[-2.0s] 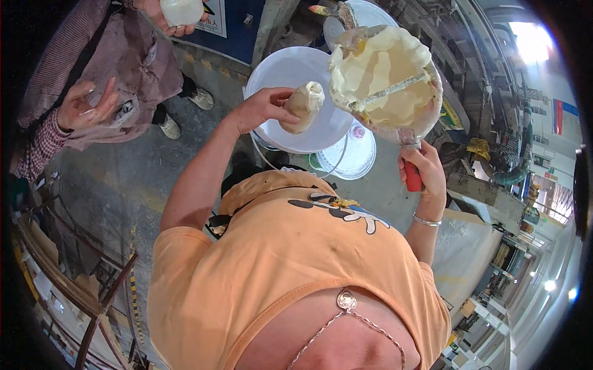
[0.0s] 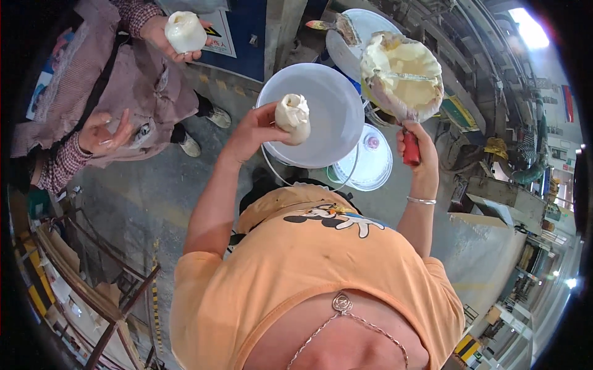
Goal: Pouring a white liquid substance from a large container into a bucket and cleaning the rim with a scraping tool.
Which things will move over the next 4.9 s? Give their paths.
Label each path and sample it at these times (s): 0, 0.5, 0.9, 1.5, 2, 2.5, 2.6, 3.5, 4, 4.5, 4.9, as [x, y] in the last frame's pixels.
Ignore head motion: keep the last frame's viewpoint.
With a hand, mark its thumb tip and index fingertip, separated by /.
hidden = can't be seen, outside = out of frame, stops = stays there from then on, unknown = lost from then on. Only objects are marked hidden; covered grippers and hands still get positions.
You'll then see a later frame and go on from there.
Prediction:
small plastic glue bottle: [293, 119] [314, 123] [301, 119] [281, 112] [285, 120] [281, 121] [283, 118] [278, 103] [274, 99] [275, 84] [304, 102]
glue-crusted scoop pot with red handle: [402, 79] [381, 85] [378, 89] [378, 99] [399, 53] [391, 43] [392, 42] [401, 44] stops
wide crusted brush: [344, 28] [344, 28] [344, 28] [344, 28] [344, 28] [344, 28] [344, 28] [344, 28] [349, 27] [371, 31] [371, 84]
left hand: [289, 135]/[295, 103] [305, 133]/[317, 114] [292, 127]/[301, 113] [278, 121]/[282, 105] [281, 135]/[286, 110] [277, 136]/[281, 108] [277, 133]/[281, 106] [273, 117]/[277, 93] [278, 120]/[274, 83] [263, 104]/[279, 71] [286, 118]/[314, 90]
right hand: [410, 122]/[401, 124] [387, 137]/[382, 143] [383, 146]/[379, 149] [392, 158]/[388, 160] [395, 73]/[391, 76] [392, 56]/[377, 67] [394, 57]/[379, 69] [427, 55]/[438, 61] [323, 30]/[326, 19] [421, 25]/[409, 19] [435, 64]/[417, 59]

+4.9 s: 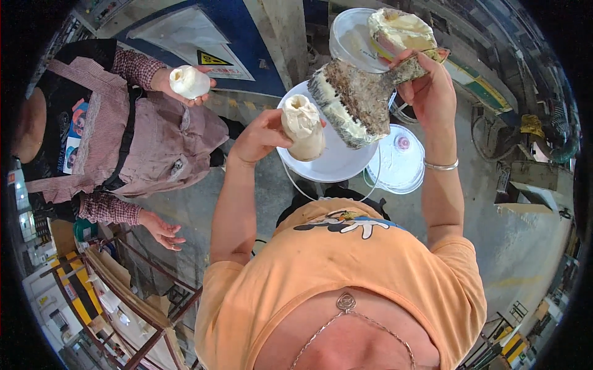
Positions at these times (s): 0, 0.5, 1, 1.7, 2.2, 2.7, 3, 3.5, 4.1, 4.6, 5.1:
small plastic glue bottle: [302, 128] [313, 128] [316, 103] [315, 82] [321, 91] [333, 131] [337, 170] [345, 180] [333, 142] [334, 130] [333, 115]
wide crusted brush: [363, 95] [374, 110] [378, 105] [373, 111] [391, 112] [421, 109] [406, 131] [399, 140] [407, 111] [393, 113] [407, 131]
left hand: [286, 147]/[311, 114] [301, 145]/[317, 117] [319, 121]/[317, 96] [324, 98]/[299, 78] [328, 106]/[323, 88] [326, 151]/[336, 111] [314, 185]/[352, 150] [317, 189]/[342, 171] [318, 153]/[338, 133] [327, 137]/[342, 121] [326, 126]/[337, 105]
right hand: [424, 56]/[403, 56] [442, 74]/[420, 71] [449, 82]/[427, 77] [439, 91]/[417, 86] [451, 98]/[434, 92] [472, 82]/[461, 81] [452, 71]/[433, 73] [433, 61]/[414, 72] [491, 80]/[464, 68] [469, 94]/[445, 88] [471, 123]/[450, 105]

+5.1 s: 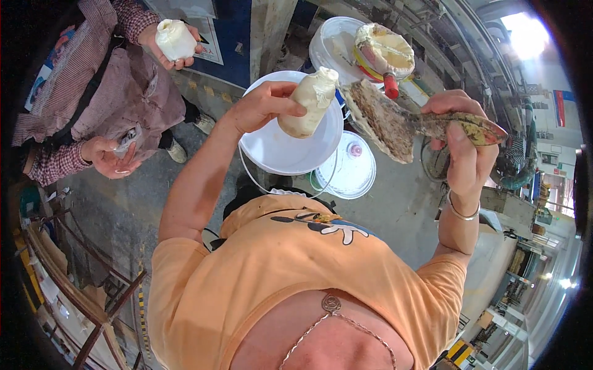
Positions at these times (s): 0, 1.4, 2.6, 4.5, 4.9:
small plastic glue bottle: [309, 103] [320, 107] [322, 110] [163, 238] [125, 274]
wide crusted brush: [394, 122] [420, 126] [471, 136] [325, 51] [325, 51]
left hand: [302, 111]/[314, 95] [312, 125]/[319, 95] [319, 136]/[330, 90] [170, 250]/[152, 229] [133, 279]/[119, 268]
right hand: [454, 124]/[436, 107] [451, 139]/[445, 115] [505, 172]/[485, 136] [328, 69]/[312, 75] [155, 209]/[165, 211]

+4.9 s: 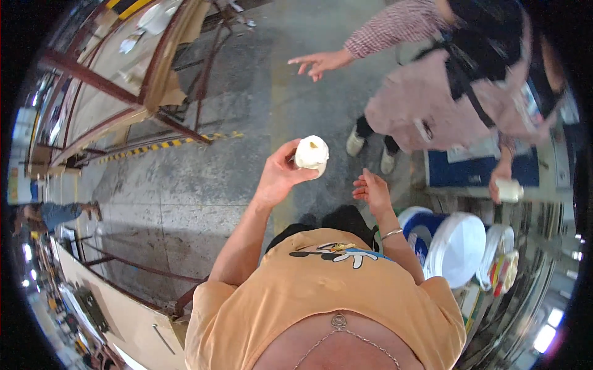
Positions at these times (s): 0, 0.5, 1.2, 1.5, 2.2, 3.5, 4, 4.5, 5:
small plastic glue bottle: [311, 155] [224, 66] [163, 44] [153, 50] [246, 53] [464, 262] [472, 260] [477, 257] [479, 256]
small white pail of glue: [156, 18] [156, 18] [159, 14] [150, 23] [297, 43] [491, 302] [499, 290] [500, 289] [496, 294]
left hand: [317, 172]/[309, 142] [229, 70]/[221, 63] [169, 43]/[165, 40] [154, 50]/[151, 50] [232, 61]/[258, 47] [456, 268]/[470, 258] [464, 268]/[475, 256] [469, 264]/[480, 253] [471, 262]/[482, 253]
right hand: [369, 169]/[361, 177] [282, 62]/[284, 71] [171, 8]/[179, 9] [160, 24]/[162, 25] [313, 78]/[318, 78] [494, 321]/[490, 321] [506, 307]/[501, 310] [509, 306]/[505, 306] [509, 306]/[505, 305]

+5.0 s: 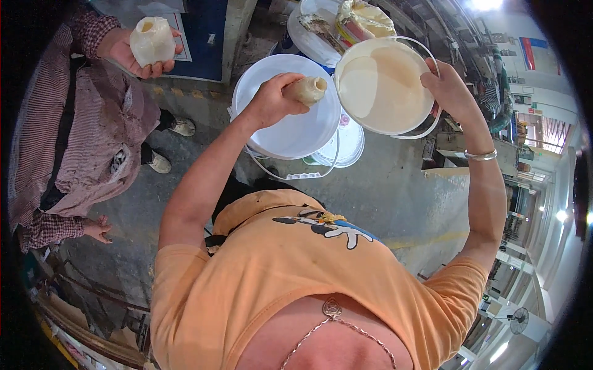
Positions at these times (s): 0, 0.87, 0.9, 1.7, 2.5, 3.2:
small plastic glue bottle: [307, 90] [315, 93] [315, 93] [318, 99] [316, 103] [315, 105]
small white pail of glue: [385, 86] [392, 88] [393, 88] [395, 90] [395, 92] [398, 95]
left hand: [307, 112]/[305, 79] [310, 113]/[314, 82] [310, 113]/[315, 82] [314, 118]/[317, 87] [312, 122]/[317, 92] [313, 124]/[316, 95]
right hand: [424, 76]/[416, 77] [428, 77]/[423, 79] [429, 77]/[423, 79] [432, 76]/[425, 78] [435, 80]/[428, 82] [437, 81]/[430, 83]

